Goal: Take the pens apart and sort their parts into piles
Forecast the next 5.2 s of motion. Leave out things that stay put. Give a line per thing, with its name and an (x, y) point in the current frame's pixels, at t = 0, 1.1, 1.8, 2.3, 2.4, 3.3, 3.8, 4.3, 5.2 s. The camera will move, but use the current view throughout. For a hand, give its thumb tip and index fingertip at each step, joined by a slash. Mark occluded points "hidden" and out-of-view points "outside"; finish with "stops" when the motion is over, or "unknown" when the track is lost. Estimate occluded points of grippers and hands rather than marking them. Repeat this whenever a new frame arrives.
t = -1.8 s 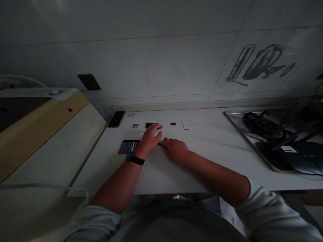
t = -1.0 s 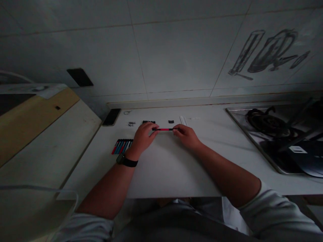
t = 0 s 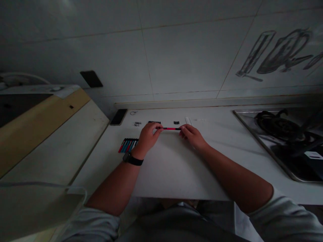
pink-red pen barrel: (169, 128) (168, 130) (169, 131) (161, 128) (162, 131) (161, 136) (152, 140) (142, 148) (143, 147)
black pen grip section: (179, 129) (179, 131) (181, 133) (188, 131) (187, 133) (186, 135) (186, 135) (186, 135) (179, 137)
thin white pen refill: hidden hidden (176, 133) (178, 130) (178, 131) (177, 134) (177, 134) (177, 134) (178, 126)
left hand: (162, 129)/(163, 128) (163, 130)/(163, 129) (163, 130)/(164, 129) (156, 126)/(157, 125) (157, 127)/(159, 127) (162, 132)/(162, 130) (155, 132)/(155, 131) (149, 138)/(147, 139) (159, 133)/(158, 132)
right hand: (181, 128)/(180, 131) (178, 132)/(178, 131) (178, 135)/(177, 135) (184, 133)/(183, 134) (185, 134)/(183, 135) (184, 136)/(183, 136) (184, 136)/(183, 136) (184, 136)/(183, 136) (177, 132)/(179, 134)

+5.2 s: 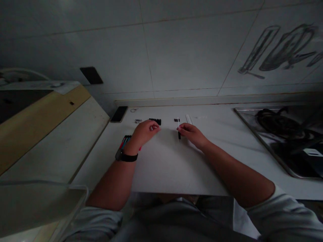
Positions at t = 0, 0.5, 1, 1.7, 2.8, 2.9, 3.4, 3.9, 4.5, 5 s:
black pen grip section: (179, 134) (172, 134) (168, 132) (167, 134) stops
thin white pen refill: (179, 123) (178, 129) (181, 127) (194, 120) (192, 121) (192, 121) hidden hidden hidden hidden
thin metal pen nib: hidden hidden (173, 131) (172, 133) (172, 133) (172, 133) (173, 133) (174, 133) (184, 116) (181, 120)
left hand: (159, 130)/(158, 129) (174, 137)/(172, 133) (172, 134)/(172, 132) stops
right hand: (178, 129)/(179, 131) (175, 131)/(177, 132) (179, 128)/(180, 129) (196, 121)/(195, 119) (195, 127)/(192, 124) (194, 127)/(192, 124) (190, 125)/(189, 123) (175, 133)/(175, 134) (187, 115)/(186, 116) (184, 118)/(183, 118)

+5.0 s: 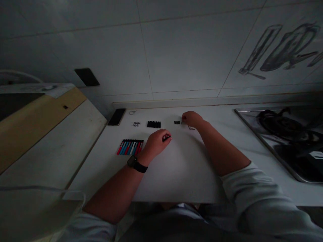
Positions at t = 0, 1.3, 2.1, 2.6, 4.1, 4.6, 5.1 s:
black pen grip section: (166, 138) (168, 139) (173, 131) stops
small silver pen tip: hidden hidden (168, 130) (167, 131) (167, 130) (138, 122) (139, 124)
left hand: (171, 139)/(171, 137) (172, 141)/(173, 132) (170, 136)/(169, 129) (167, 132)/(168, 132) (167, 131)/(167, 131) (139, 122)/(140, 121) (139, 124)/(141, 125)
right hand: (184, 120)/(183, 120) (176, 130)/(177, 133) (177, 132)/(177, 134) (177, 131)/(177, 135) (177, 130)/(177, 133) stops

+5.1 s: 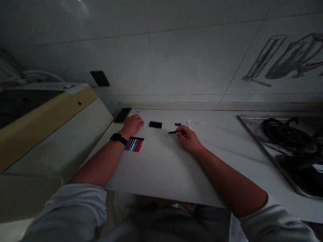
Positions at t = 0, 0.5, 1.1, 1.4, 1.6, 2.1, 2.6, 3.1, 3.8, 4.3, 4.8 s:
black pen grip section: (172, 132) (172, 133) (174, 135) (174, 135) (172, 133) (164, 124) stops
left hand: (142, 123)/(144, 124) (141, 122)/(144, 122) (170, 140)/(177, 131) (172, 141)/(178, 132) (171, 138)/(175, 128) (164, 129)/(164, 123) (162, 129)/(165, 123) (163, 126)/(166, 121) (170, 139)/(174, 137) stops
right hand: (177, 133)/(176, 132) (176, 134)/(176, 132) (176, 132)/(176, 133) (176, 131)/(177, 133) (178, 128)/(176, 132) (178, 128)/(175, 134) (177, 129)/(175, 134) (177, 129)/(175, 134) (178, 129)/(177, 133) (176, 131)/(177, 134) (176, 136)/(176, 139)

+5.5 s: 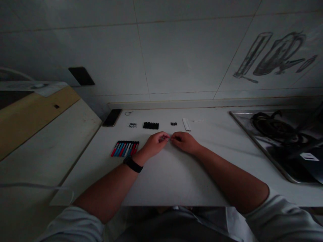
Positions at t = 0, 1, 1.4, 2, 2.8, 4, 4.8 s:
pink-red pen barrel: (136, 148) (136, 148) (136, 148) (136, 148) (136, 148) (160, 146) (163, 138)
small silver pen collar: (170, 138) (170, 139) (169, 139) (170, 138) (138, 129) hidden hidden
left hand: (167, 139)/(169, 139) (168, 141)/(169, 142) (167, 141)/(168, 142) (167, 141)/(169, 142) (140, 131)/(139, 128) (161, 146)/(162, 146) (165, 138)/(164, 137)

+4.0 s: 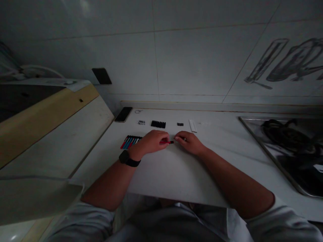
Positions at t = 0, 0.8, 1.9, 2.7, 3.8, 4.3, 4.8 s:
pink-red pen barrel: (167, 143) (170, 135) (187, 135) (194, 143) (190, 139) hidden hidden
left hand: (167, 144)/(168, 143) (172, 136)/(170, 135) (172, 139)/(174, 134) (170, 145)/(174, 136) (144, 126)/(145, 125) (158, 127)/(158, 127) (156, 125)/(156, 124)
right hand: (176, 139)/(174, 140) (175, 140)/(172, 139) (187, 139)/(187, 136) (196, 147)/(197, 144) (187, 139)/(185, 140) (176, 132)/(174, 129) (170, 127)/(167, 126)

